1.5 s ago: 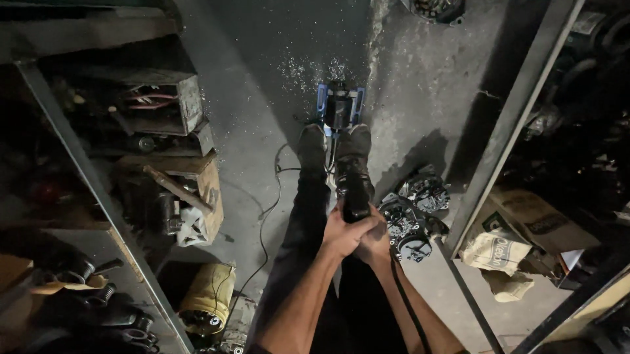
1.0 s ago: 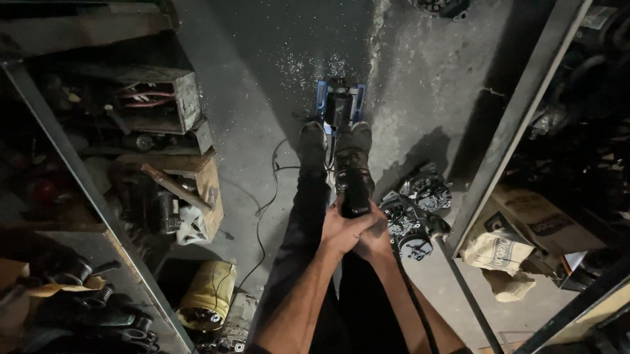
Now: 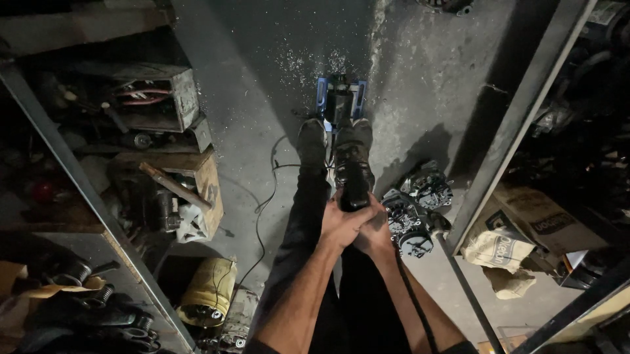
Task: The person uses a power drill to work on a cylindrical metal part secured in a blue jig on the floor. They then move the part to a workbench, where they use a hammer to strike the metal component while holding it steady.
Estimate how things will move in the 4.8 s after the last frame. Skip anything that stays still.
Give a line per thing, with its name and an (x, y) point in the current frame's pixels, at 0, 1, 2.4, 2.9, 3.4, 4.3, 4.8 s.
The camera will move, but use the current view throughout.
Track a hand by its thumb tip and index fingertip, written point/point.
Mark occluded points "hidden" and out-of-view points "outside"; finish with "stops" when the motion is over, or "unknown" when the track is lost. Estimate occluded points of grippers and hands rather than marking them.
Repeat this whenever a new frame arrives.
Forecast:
gray corded power drill: (352, 180) (352, 176) (360, 194) (363, 195) (364, 197) (361, 190) (363, 189)
left hand: (372, 209)/(362, 194) (372, 204)/(367, 193) (338, 170)/(367, 175) stops
right hand: (347, 209)/(349, 199) (348, 208)/(349, 197) (356, 248)/(367, 223) (356, 243)/(366, 223) (359, 248)/(373, 222) (357, 239)/(364, 221) (362, 245)/(375, 216)

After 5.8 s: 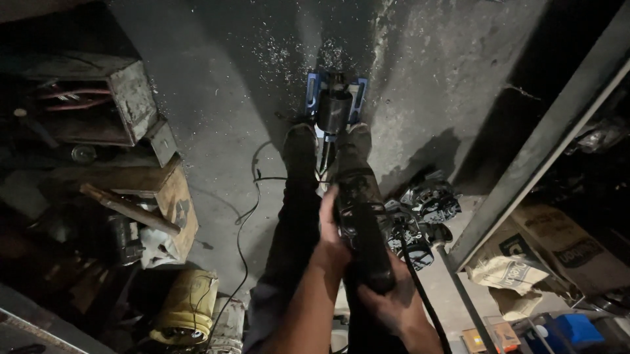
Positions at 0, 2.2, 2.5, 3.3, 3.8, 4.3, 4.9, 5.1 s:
gray corded power drill: (360, 218) (360, 232) (360, 218) (353, 216) stops
left hand: (330, 184)/(361, 188) (321, 153)/(337, 161) (333, 141)/(346, 149) (326, 142)/(341, 147) (326, 141)/(341, 144) (324, 140)/(337, 140) stops

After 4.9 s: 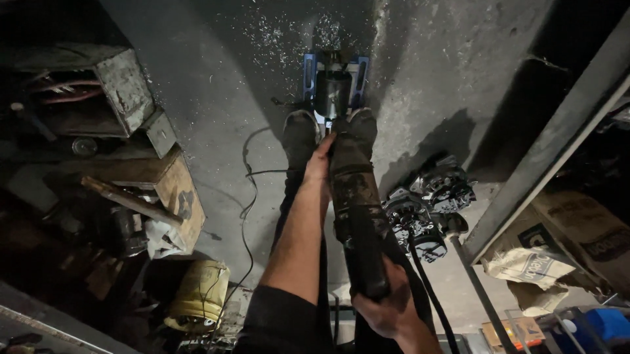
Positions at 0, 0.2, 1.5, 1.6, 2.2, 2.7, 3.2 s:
right hand: (357, 295)/(361, 267) (356, 294)/(367, 255) (351, 283)/(360, 268) (356, 283)/(362, 262) (357, 285)/(364, 255) (357, 284)/(362, 258) (362, 290)/(370, 244)

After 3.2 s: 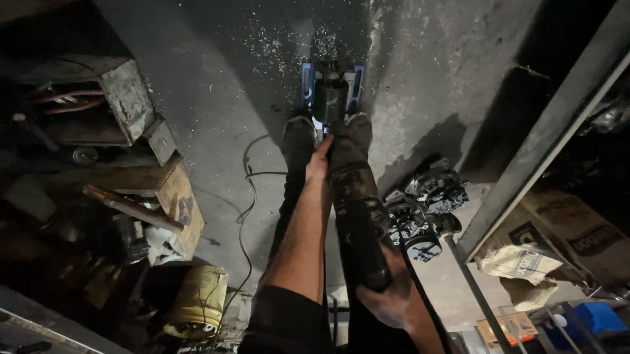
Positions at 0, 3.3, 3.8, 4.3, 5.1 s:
gray corded power drill: (357, 206) hidden hidden hidden outside
blue vise with metal cylinder: (331, 96) (331, 96) (372, 13) (326, 34) hidden
right hand: (362, 287)/(370, 241) (358, 97)/(381, 52) (377, 49)/(367, 4) (388, 74)/(341, 30) unknown

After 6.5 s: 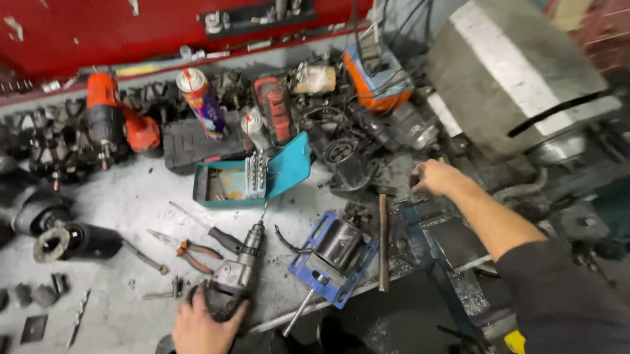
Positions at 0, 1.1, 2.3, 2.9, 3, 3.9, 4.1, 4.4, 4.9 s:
blue vise with metal cylinder: (335, 254) (335, 254) (335, 254) (335, 254) (335, 254) (348, 256) (341, 261) (334, 262) (334, 262)
wooden-handled hammer: (383, 236) (383, 236) (372, 245) (389, 266) (398, 288) (417, 292) (419, 288) stops
left hand: (245, 308)/(202, 281) (335, 258)/(321, 253) (301, 335)/(302, 330) (353, 296)/(315, 268) (363, 279)/(331, 251) (332, 254)/(326, 250) (328, 267)/(315, 253) (334, 269)/(337, 256) (333, 274)/(333, 264)
right hand: (412, 193)/(414, 178) (420, 203)/(420, 179) (375, 305)/(383, 289) (397, 314)/(399, 307) (405, 345)/(405, 332) (410, 353)/(413, 347) (408, 352)/(409, 343) outside/(408, 349) outside/(407, 347)

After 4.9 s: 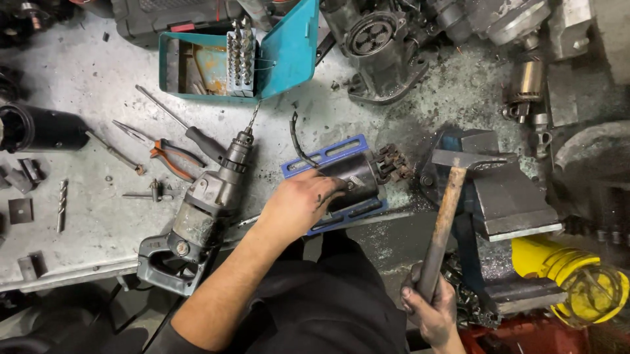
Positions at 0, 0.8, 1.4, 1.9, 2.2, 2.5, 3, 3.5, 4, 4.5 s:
wooden-handled hammer: (445, 221) (436, 220) (459, 205) (466, 222) (483, 233) (462, 234) (456, 234) (450, 232) (460, 233) (458, 109)
left hand: (335, 200)/(337, 187) (327, 198)/(338, 186) (346, 188)/(339, 160) (357, 189)/(366, 171) (357, 181)/(366, 162) (357, 179)/(366, 162) (358, 178)/(367, 161) (359, 177)/(369, 160) (348, 184)/(372, 165) (347, 190)/(373, 166)
right hand: (406, 290)/(413, 280) (401, 290)/(406, 277) (408, 266)/(418, 255) (407, 283)/(417, 272) (415, 291)/(427, 280) (404, 294)/(411, 288) (400, 295)/(407, 286) (398, 296)/(405, 287) (404, 295)/(414, 279) (382, 177)/(396, 180)

